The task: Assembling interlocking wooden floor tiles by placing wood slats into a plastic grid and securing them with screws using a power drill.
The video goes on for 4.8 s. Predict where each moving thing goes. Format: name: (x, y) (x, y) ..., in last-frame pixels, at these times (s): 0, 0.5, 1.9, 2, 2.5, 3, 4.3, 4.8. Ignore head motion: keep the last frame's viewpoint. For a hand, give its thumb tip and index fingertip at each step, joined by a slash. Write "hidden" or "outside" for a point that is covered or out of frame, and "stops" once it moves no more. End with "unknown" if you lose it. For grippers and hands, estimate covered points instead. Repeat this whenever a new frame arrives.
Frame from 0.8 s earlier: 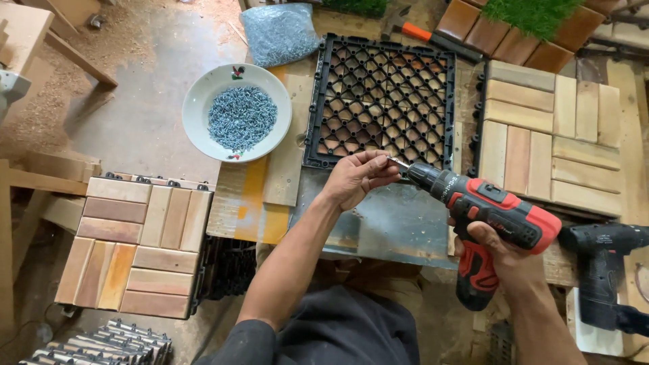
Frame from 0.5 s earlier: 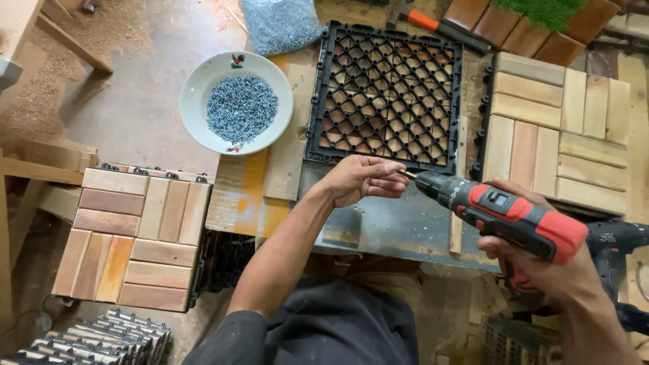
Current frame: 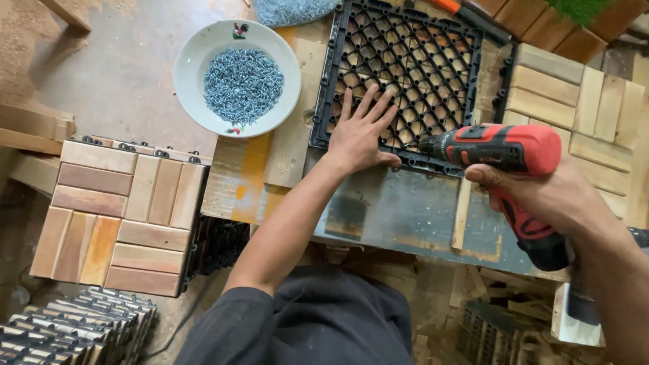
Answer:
red and black cordless drill: (505, 160) (484, 127) (530, 208) (533, 213) (549, 232) (555, 208) (501, 141) (556, 192)
left hand: (403, 165)/(397, 105) (402, 166)/(396, 106) (375, 119)/(381, 120) (410, 128)/(415, 134) (443, 133)/(447, 147) (425, 127)/(420, 149) (419, 160)/(409, 100) (253, 86)/(249, 87)
right hand: (468, 170)/(465, 152) (440, 152)/(441, 136) (506, 212)/(512, 204) (510, 220)/(518, 185) (521, 236)/(537, 198) (521, 218)/(544, 168) (467, 175)/(464, 133) (521, 199)/(531, 198)

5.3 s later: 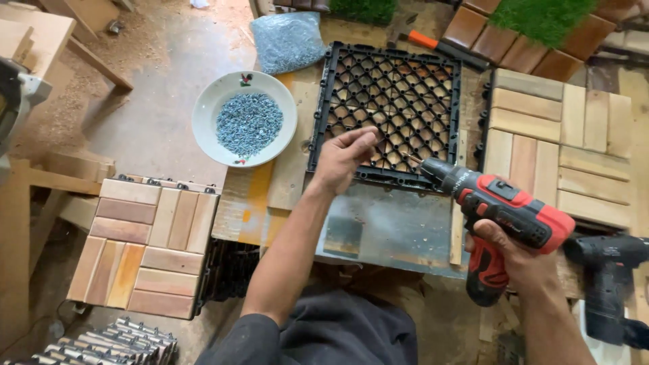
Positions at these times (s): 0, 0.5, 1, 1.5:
red and black cordless drill: (501, 210) (521, 227) (519, 247) (555, 188)
small silver screw: hidden (420, 160) (436, 174) (452, 160)
left hand: (371, 140)/(374, 132) (412, 150)/(424, 158) (431, 163)/(439, 173) (442, 169)/(429, 133)
right hand: (477, 224)/(484, 216) (500, 238)/(495, 232) (495, 271)/(522, 206) (517, 197)/(529, 187)

